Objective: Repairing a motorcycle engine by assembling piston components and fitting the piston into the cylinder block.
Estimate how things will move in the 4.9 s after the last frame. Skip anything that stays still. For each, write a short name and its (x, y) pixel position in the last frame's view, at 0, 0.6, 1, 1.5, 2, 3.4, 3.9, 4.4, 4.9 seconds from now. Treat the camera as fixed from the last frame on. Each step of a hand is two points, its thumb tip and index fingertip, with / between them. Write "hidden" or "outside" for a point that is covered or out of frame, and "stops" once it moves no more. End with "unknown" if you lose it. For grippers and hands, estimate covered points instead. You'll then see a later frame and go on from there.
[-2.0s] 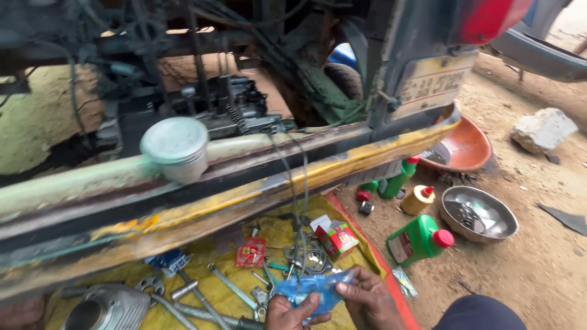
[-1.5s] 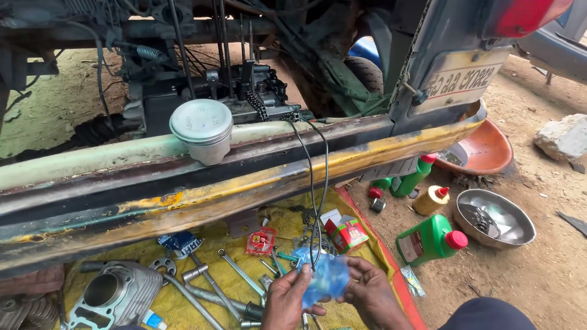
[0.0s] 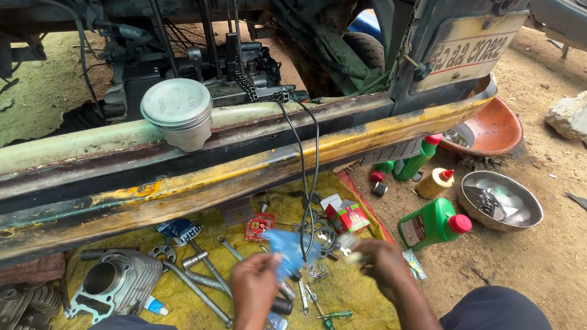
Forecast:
blue plastic bag: (290, 251) outside stops
small clear circlip packet: (347, 241) (321, 265) (317, 269) (319, 264) (312, 265) (314, 273) (310, 267) (317, 267) (316, 270)
steel piston pin: (354, 258) (352, 277) (352, 272) (345, 275) (342, 280) hidden (345, 279) (344, 287) (347, 272)
beige paper wrapper: (354, 258) (352, 277) (352, 272) (345, 275) (342, 280) hidden (345, 279) (344, 287) (347, 272)
left hand: (280, 258)/(281, 259) (321, 265)/(327, 266) (311, 265)/(315, 260) (319, 273)/(318, 265) (305, 263)/(310, 261) (309, 277)/(309, 276) (293, 300)/(301, 288) (317, 272)/(316, 257) (313, 268)/(307, 249)
right hand: (360, 246)/(354, 247) (330, 268)/(333, 271) (334, 256)/(328, 251) (328, 259)/(328, 264) (323, 268)/(319, 266) (313, 283)/(312, 282) (326, 267)/(324, 266) (325, 267)/(325, 270) (322, 273)/(324, 272)

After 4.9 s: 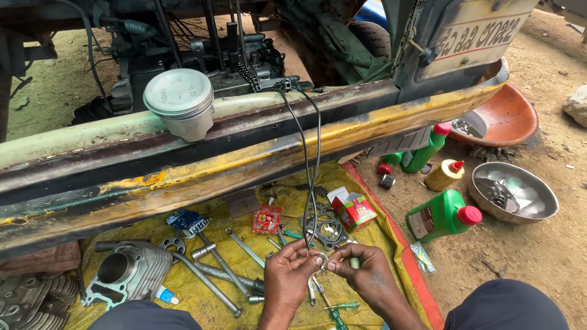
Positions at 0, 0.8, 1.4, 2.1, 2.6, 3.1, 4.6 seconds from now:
steel piston pin: (354, 264) (359, 264) (362, 287) (353, 282) (349, 285) (359, 261) hidden
beige paper wrapper: (354, 264) (359, 264) (362, 287) (353, 282) (349, 285) (359, 261) hidden
left hand: (319, 260)/(313, 241) (319, 262)/(309, 235) (322, 271)/(322, 244) (327, 263)/(325, 253) (313, 257)/(316, 258) (307, 253)/(313, 254) (318, 257)/(324, 259)
right hand: (328, 265)/(331, 263) (330, 266)/(329, 259) (334, 267)/(334, 272) (332, 255)/(329, 260) (333, 256)/(331, 261) (331, 252)/(336, 247) (332, 258)/(329, 256)

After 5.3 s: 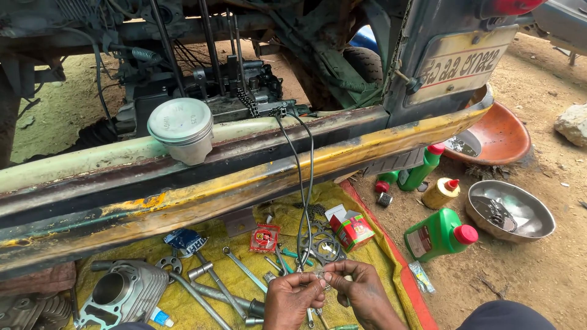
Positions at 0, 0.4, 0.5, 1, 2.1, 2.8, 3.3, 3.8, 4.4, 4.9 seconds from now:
small clear circlip packet: (322, 279) (320, 276) (323, 277) (351, 249) (331, 290) stops
steel piston pin: hidden (350, 277) (354, 276) hidden hidden (338, 276) (331, 277) (326, 279) (330, 285) (331, 284)
beige paper wrapper: hidden (352, 276) (357, 275) hidden hidden (308, 274) (306, 284) (307, 287) (311, 293) (315, 292)
left hand: (322, 282)/(320, 281) (322, 282)/(325, 284) (323, 282)/(327, 285) (329, 292)/(334, 293) (319, 292)/(319, 290) (335, 288)/(335, 278) (329, 289)/(325, 283) (331, 292)/(325, 279) (322, 283)/(328, 281) (325, 285)/(323, 289)
right hand: (325, 276)/(323, 273) (331, 271)/(337, 266) (335, 270)/(345, 265) (361, 253)/(374, 256) (351, 287)/(352, 291) (338, 271)/(333, 262) (337, 279)/(330, 266) (331, 284)/(325, 267) (332, 279)/(327, 269) (326, 281)/(327, 271)

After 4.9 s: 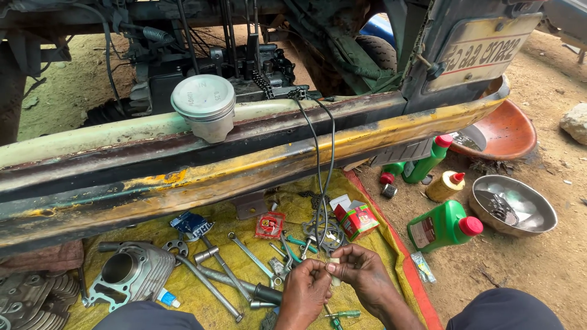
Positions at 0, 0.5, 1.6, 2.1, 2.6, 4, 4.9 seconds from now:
silver piston: (205, 107) (205, 107) (205, 107) (205, 107) (187, 86) (289, 222) (307, 217)
steel piston pin: (335, 270) (331, 273) hidden hidden hidden (368, 227) (362, 240)
beige paper wrapper: (335, 270) (323, 274) (227, 250) stops
left hand: (329, 270)/(327, 275) (324, 269)/(323, 273) (300, 287)/(312, 276) (187, 171)/(147, 119) (216, 125)/outside (291, 243)/(230, 110) (312, 230)/(247, 113)

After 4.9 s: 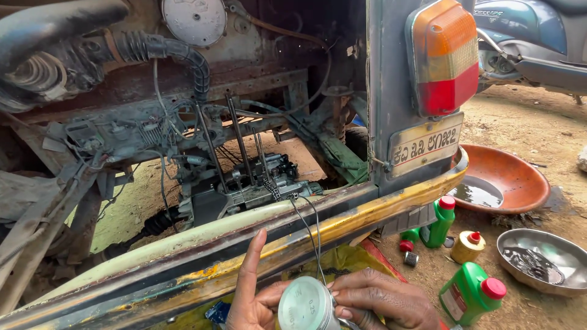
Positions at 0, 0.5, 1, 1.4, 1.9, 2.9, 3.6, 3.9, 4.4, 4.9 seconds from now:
silver piston: (307, 307) (307, 303) (334, 296) (343, 299) (336, 310) outside outside outside outside outside
left hand: (301, 319)/(257, 231) (329, 322)/(261, 230) (350, 315)/(280, 236) (331, 324)/(291, 271) (316, 327)/(303, 301) outside/(316, 323) outside/(318, 321) outside/(312, 329) outside outside/(312, 321)
right hand: (340, 312)/(336, 302) (333, 304)/(328, 295) (357, 322)/(332, 298) (367, 317)/(349, 296) (358, 324)/(352, 306) outside/(341, 324) outside (394, 312)/(394, 313) outside outside

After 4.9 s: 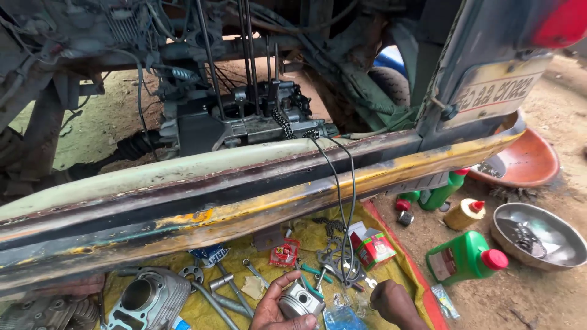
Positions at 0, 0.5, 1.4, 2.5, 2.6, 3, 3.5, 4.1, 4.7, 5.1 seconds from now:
silver piston: (301, 303) (305, 305) (312, 312) (312, 311) (312, 311) (312, 311) (312, 313) (310, 312) (309, 313) (304, 314)
left hand: (312, 314)/(302, 272) (317, 317)/(309, 276) outside/(313, 284) outside/(312, 282) outside/(312, 282) outside/(311, 282) (325, 327)/(315, 286) outside/(318, 287) outside/(317, 289) (304, 329)/(312, 290)
right hand: (375, 301)/(375, 299) (359, 296)/(351, 286) (344, 324)/(337, 316) (336, 329)/(333, 321) (336, 328)/(334, 321) (336, 329)/(335, 321) outside/(336, 325) outside outside/(328, 323) outside/(320, 318)

